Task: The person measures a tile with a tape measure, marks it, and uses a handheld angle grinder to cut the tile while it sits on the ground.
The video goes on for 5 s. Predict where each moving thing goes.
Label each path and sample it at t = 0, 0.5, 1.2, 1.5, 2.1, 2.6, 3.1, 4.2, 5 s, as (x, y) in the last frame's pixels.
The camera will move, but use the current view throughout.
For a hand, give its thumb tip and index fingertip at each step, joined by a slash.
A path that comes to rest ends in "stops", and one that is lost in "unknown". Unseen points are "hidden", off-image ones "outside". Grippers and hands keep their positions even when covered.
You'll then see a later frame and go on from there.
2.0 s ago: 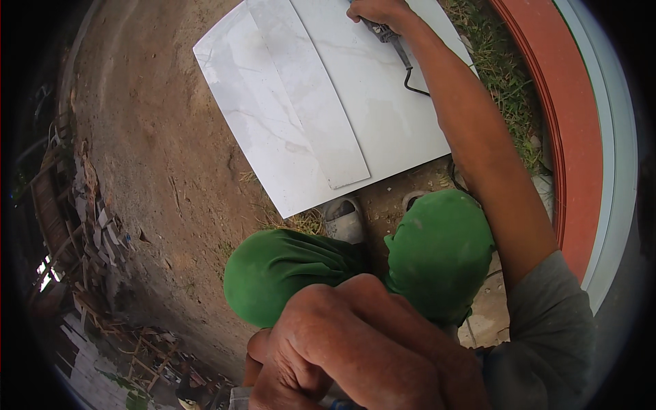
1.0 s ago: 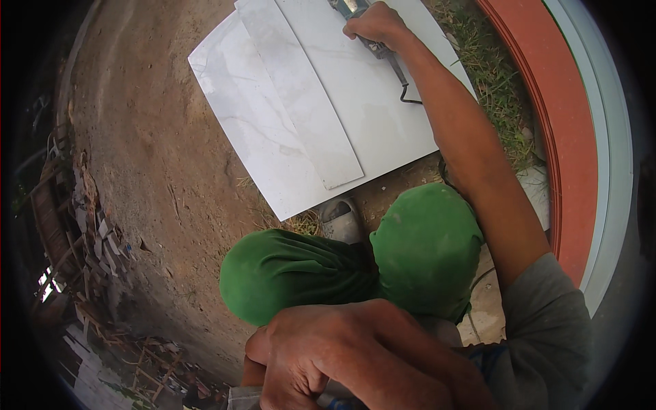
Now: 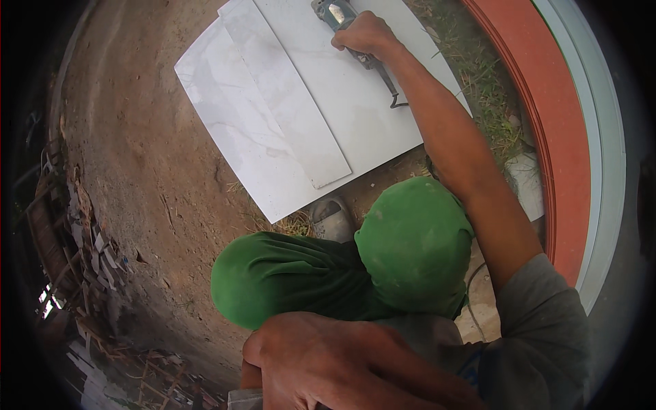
teal angle grinder: (345, 23) (349, 26) (354, 35) (357, 39) (363, 46) (367, 51) (371, 57) (380, 73) (388, 84)
right hand: (343, 44)/(358, 42) (346, 51)/(357, 44) (352, 60)/(363, 53) (354, 63)/(366, 56) (360, 70)/(371, 62) (366, 78)/(376, 71) (369, 83)/(379, 77) (380, 99)/(390, 96) (389, 111)/(400, 108)

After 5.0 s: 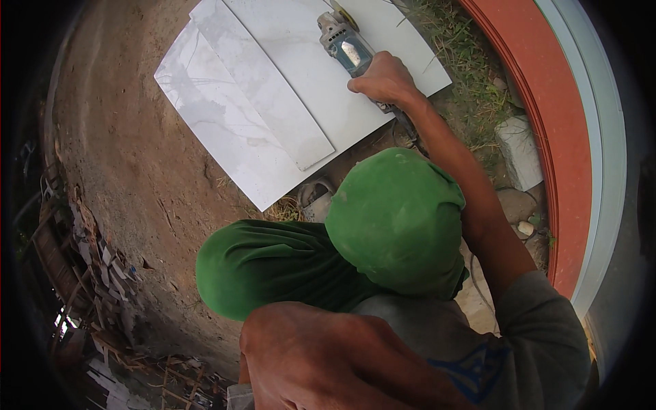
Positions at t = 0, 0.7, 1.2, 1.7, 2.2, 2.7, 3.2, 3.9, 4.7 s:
teal angle grinder: (357, 59) (364, 70) (369, 76) (377, 85) (381, 91) (385, 98) (387, 100) (475, 119) (503, 142)
left hand: outside outside outside outside outside outside outside outside/(418, 390) (391, 255)/(377, 238)
right hand: (360, 86)/(373, 82) (369, 98)/(381, 96) (371, 105)/(389, 102) (378, 114)/(397, 110) (383, 120)/(400, 116) (389, 125)/(402, 123) (389, 128)/(403, 124) (461, 155)/(469, 147) (489, 169)/(495, 162)

